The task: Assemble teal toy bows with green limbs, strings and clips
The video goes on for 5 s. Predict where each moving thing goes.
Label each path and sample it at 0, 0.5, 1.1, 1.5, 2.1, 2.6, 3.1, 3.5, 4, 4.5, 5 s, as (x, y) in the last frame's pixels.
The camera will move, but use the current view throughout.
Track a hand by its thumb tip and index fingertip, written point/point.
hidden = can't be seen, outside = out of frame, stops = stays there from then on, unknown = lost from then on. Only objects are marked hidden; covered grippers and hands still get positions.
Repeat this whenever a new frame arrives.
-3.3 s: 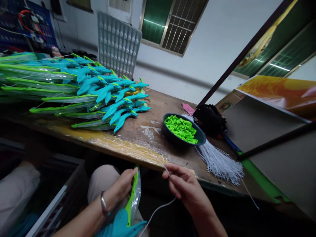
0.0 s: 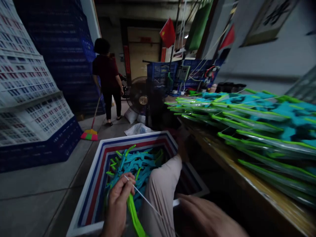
teal toy bow with green limbs: (135, 219) (129, 210) (132, 219) (117, 201) (122, 191) outside (146, 225) (149, 218) (149, 219) stops
white string: (146, 199) (128, 184) (127, 193) (122, 196) (130, 199) (137, 201) (147, 188) (148, 187) (147, 185) (149, 192) (150, 191)
left hand: (131, 179)/(132, 187) (130, 185)/(135, 192) (117, 189)/(120, 193) (112, 192)/(115, 197) (120, 187)/(122, 189) (135, 185)/(139, 188) (144, 188)/(144, 194) (148, 186)/(148, 191) stops
right hand: (166, 210)/(159, 203) (133, 187)/(135, 192) (136, 185)/(132, 193) (128, 192)/(128, 201) (125, 191)/(120, 197) (137, 180)/(137, 185) (149, 188)/(150, 196) (148, 185)/(151, 193) (152, 186)/(152, 195) stops

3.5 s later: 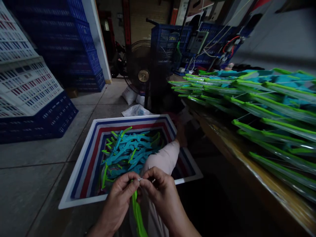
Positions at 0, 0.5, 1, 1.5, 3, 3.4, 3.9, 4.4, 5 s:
teal toy bow with green limbs: (138, 216) (139, 217) (138, 217) (138, 217) (143, 226) (141, 227) (141, 222) stops
white string: (140, 179) (140, 176) (141, 183) (142, 182) (156, 197) (152, 190) (150, 184) (150, 188) (150, 189)
left hand: (140, 179)/(140, 181) (142, 178)/(142, 183) (140, 178)/(142, 183) (140, 177)/(142, 181) (149, 181)/(147, 187) (147, 181)/(146, 188) (151, 183)/(150, 191) (149, 187)/(148, 187) (149, 187)/(148, 186)
right hand: (140, 178)/(144, 185) (145, 178)/(144, 190) (146, 178)/(144, 189) (146, 177)/(146, 188) (174, 195)/(172, 205) (160, 193)/(159, 197) (155, 188)/(151, 195) stops

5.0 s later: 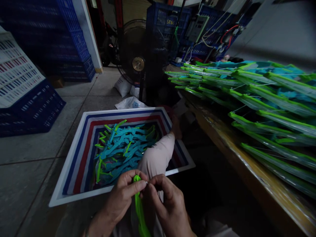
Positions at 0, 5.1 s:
teal toy bow with green limbs: (141, 216) (104, 118)
left hand: (147, 182)/(145, 181) (112, 169)/(116, 149)
right hand: (152, 184)/(150, 192) outside/(180, 203)

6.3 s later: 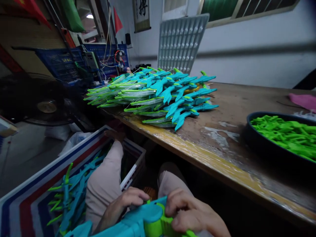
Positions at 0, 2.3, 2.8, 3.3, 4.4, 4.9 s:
teal toy bow with green limbs: (133, 223) (47, 182) (97, 161) (105, 165) (114, 188) (117, 196)
small green clip: hidden hidden (213, 129) (112, 183) (112, 191) (125, 198)
left hand: (138, 215)/(142, 205) (93, 168)/(94, 166) (107, 166)/(119, 158) (99, 182)/(125, 177) (117, 194)/(114, 226) (125, 219)/(126, 219)

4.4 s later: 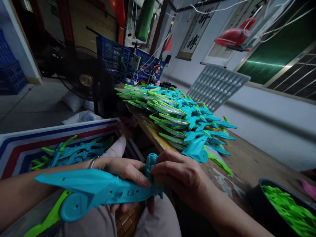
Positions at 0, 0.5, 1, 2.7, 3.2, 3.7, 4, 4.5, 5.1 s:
teal toy bow with green limbs: (151, 179) (147, 187) (148, 194) hidden hidden (159, 166) (153, 179) (150, 177) (147, 177)
small green clip: (158, 180) (154, 192) (156, 197) hidden hidden hidden hidden hidden hidden
small green clip: hidden hidden hidden hidden hidden (222, 182) (165, 189) (156, 182) (153, 178)
left hand: (151, 185)/(151, 211) (158, 210)/(151, 211) (158, 223)/(159, 216) unknown
right hand: (156, 172)/(149, 179) (156, 188)/(148, 172) (161, 201)/(155, 198) (267, 191)/(268, 187) (287, 204)/(292, 206) (229, 185)/(220, 185) (170, 188)/(168, 189) (162, 178)/(160, 183) (159, 179)/(158, 174)

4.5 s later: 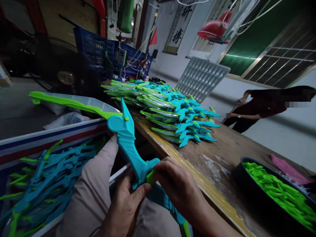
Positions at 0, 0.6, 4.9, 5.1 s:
teal toy bow with green limbs: (145, 172) (141, 173) (154, 208) hidden
left hand: (149, 179)/(144, 162) (147, 176)/(144, 164) (162, 197)/(150, 209) unknown
right hand: (156, 171)/(155, 177) (154, 173)/(153, 168) unknown

